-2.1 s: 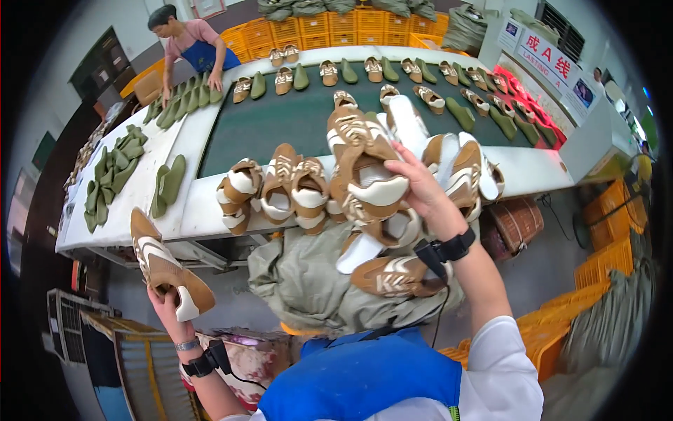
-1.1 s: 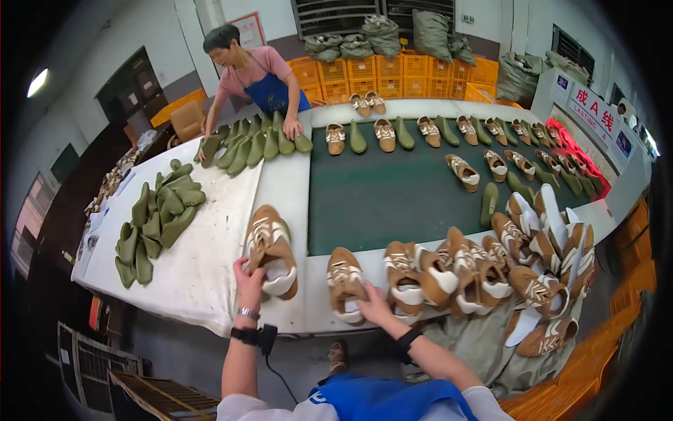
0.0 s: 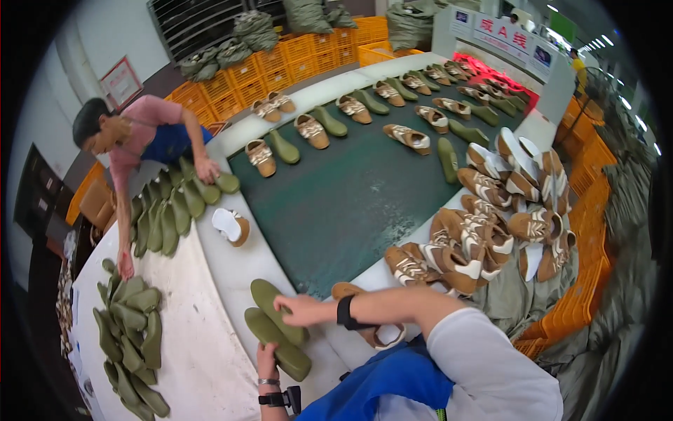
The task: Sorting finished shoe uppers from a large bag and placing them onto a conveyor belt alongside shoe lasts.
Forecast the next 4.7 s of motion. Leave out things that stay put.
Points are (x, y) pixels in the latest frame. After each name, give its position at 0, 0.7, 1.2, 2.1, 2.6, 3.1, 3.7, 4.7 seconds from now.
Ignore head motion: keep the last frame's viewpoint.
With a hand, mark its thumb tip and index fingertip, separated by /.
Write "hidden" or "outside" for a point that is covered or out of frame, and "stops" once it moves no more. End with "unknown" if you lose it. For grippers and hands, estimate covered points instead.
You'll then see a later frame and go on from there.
green shoe last: (276, 308) (405, 179) (402, 176) (419, 163) stops
green shoe last: (278, 343) (322, 213) (328, 206) (346, 193) stops
brown and white shoe upper: (534, 225) (534, 225) (534, 225) (534, 225) (524, 222) (455, 212) (319, 286) (312, 247)
left hand: (273, 341)/(268, 334) (336, 231)/(312, 212) (342, 226)/(328, 208) (402, 278)/(398, 266) (422, 281)/(422, 253) (454, 285)/(421, 231) (330, 325)/(302, 300) (354, 317)/(329, 290)
right hand: (284, 313)/(277, 305) (421, 189)/(410, 185) (424, 185)/(410, 176) (447, 306)/(437, 295) (535, 237)/(539, 229) (445, 268)/(442, 268) (357, 305)/(343, 289) (360, 311)/(356, 303)

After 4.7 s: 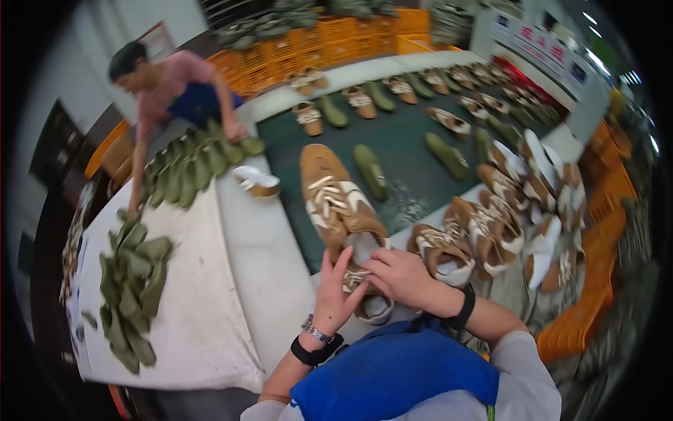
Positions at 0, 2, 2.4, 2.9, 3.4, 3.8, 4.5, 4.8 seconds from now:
brown and white shoe upper: (339, 205) (226, 198) stops
brown and white shoe upper: (542, 250) (544, 252) (534, 250) (514, 249) (489, 234) (441, 193) (246, 160) hidden
left hand: (364, 284)/(347, 251) (450, 302)/(467, 285) (461, 311)/(478, 297) (508, 218)/(503, 194) (427, 198)/(436, 196) (404, 205)/(403, 193) (246, 174)/(241, 167) (238, 182)/(232, 168)
right hand: (372, 277)/(370, 267) (541, 275)/(547, 273) (534, 258)/(544, 262) (529, 271)/(533, 247) (535, 257)/(527, 251) (550, 251)/(548, 241) (552, 325)/(550, 327) (557, 295)/(562, 303)

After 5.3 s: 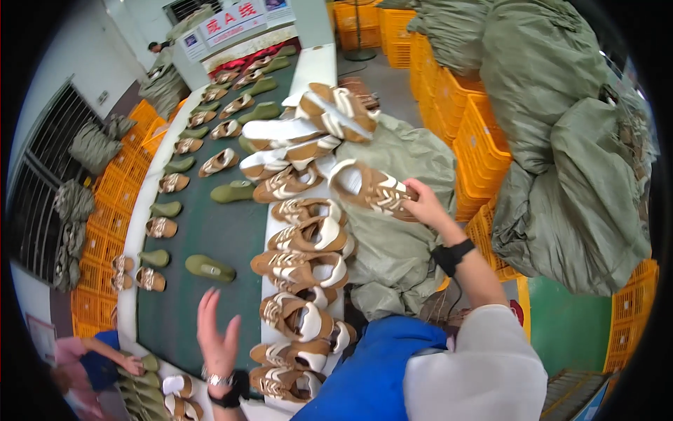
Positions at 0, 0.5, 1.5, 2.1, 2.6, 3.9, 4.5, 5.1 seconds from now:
brown and white shoe upper: (373, 189) (286, 299) (198, 218) (188, 217) stops
brown and white shoe upper: hidden hidden hidden hidden (323, 113) (189, 386) (255, 420) (174, 389)
brown and white shoe upper: (342, 109) (342, 109) (342, 109) (342, 109) (341, 107) (266, 233) (207, 353) (220, 414)
left hand: (234, 321)/(215, 295) (271, 311)/(285, 294) (256, 401)/(258, 398) (255, 394)/(253, 390) unknown
right hand: (402, 203)/(401, 192) (284, 243)/(267, 232) (220, 220)/(214, 215) (225, 252)/(222, 246) (349, 133)/(354, 91) (295, 219)/(277, 231) (220, 373)/(201, 380) outside

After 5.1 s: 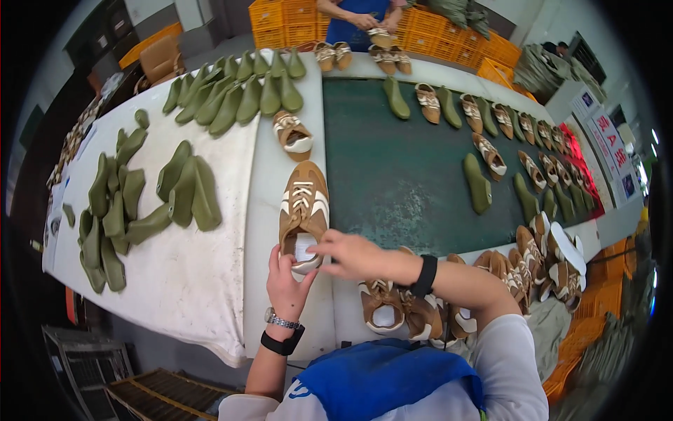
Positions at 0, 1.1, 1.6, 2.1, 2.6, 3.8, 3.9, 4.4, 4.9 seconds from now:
brown and white shoe upper: (304, 216) (446, 151) (466, 152) stops
green shoe last: (205, 194) (205, 194) (205, 194) (221, 194) (255, 222) (369, 185) (394, 177) (435, 182) (445, 184)
green shoe last: (184, 193) (184, 193) (184, 193) (184, 193) (184, 193) (254, 200) (255, 201) (251, 204) (250, 204)
green shoe last: (173, 169) (173, 169) (173, 169) (173, 169) (169, 172) (224, 202) stops
left hand: (312, 271)/(295, 261) (360, 292)/(358, 276) (248, 246)/(229, 228) (234, 224)/(225, 204) (174, 182)/(160, 168) (250, 218)/(238, 220) (247, 219)/(237, 221) (240, 221)/(229, 224) (244, 213)/(231, 211)
right hand: (324, 263)/(312, 250) (452, 170)/(454, 160) (459, 274)/(443, 260) (340, 250)/(328, 235) (257, 242)/(266, 221) (378, 178)/(380, 168) (400, 174)/(407, 163) (438, 201)/(449, 194) (443, 153)/(429, 145)

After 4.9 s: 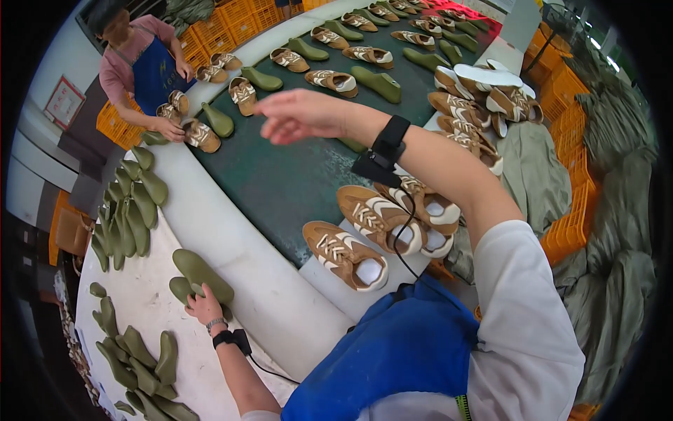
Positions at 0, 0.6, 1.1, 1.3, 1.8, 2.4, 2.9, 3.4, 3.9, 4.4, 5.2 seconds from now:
brown and white shoe upper: (345, 256) (346, 253) (328, 245) (333, 249) (324, 243) (325, 119) (251, 148) (251, 156) stops
green shoe last: (204, 275) (203, 272) (203, 272) (203, 272) (200, 273) (289, 178) (306, 180) stops
green shoe last: (186, 293) (197, 298) (197, 298) (197, 298) (197, 298) (197, 298) (197, 298) (207, 298) (308, 295) (325, 287) (321, 285)
brown and white shoe upper: (379, 219) (383, 214) (294, 123) (296, 124) (296, 117) stops
left hand: (206, 285)/(199, 291) (375, 290)/(367, 278) (354, 292)/(340, 288) (360, 294)/(347, 289) (213, 279)/(193, 276) (317, 191)/(300, 181) (244, 275)/(229, 267) (222, 298)/(200, 299) (321, 320)/(285, 316) (190, 393)/(182, 396) outside/(186, 414)
right hand: (272, 110)/(262, 115) (409, 254)/(401, 246) (305, 134)/(302, 126) (310, 138)/(303, 126) (353, 287)/(349, 276) (376, 152)/(358, 140) (267, 163)/(262, 159) (200, 280)/(183, 287) unknown

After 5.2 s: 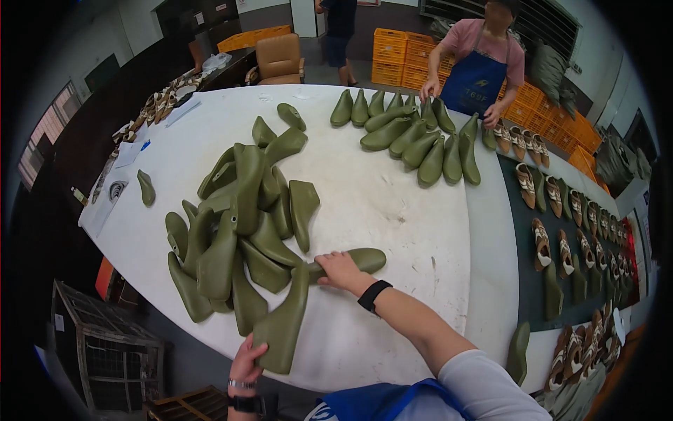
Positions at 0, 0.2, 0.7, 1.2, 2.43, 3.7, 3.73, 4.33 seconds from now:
green shoe last: (349, 263) (360, 251) (442, 190) (442, 190) hidden hidden hidden hidden
green shoe last: (284, 321) (311, 335) (376, 313) (467, 300) (510, 308) (507, 324) stops
green shoe last: (303, 212) (303, 212) (298, 207) (377, 319) (476, 320) (482, 326) stops
left hand: (267, 345)/(268, 327) (291, 356)/(289, 339) (300, 243)/(290, 216) (342, 291)/(341, 279) (239, 215)/(218, 193) (373, 314)/(369, 289) (371, 322)/(368, 294) (369, 347)/(376, 323)
right hand: (324, 278)/(321, 260) (347, 260)/(349, 246) (361, 339)/(355, 317) (461, 317)/(460, 301) (471, 333)/(485, 322) (401, 342)/(426, 316) (402, 338)/(431, 313) (387, 348)/(411, 320)

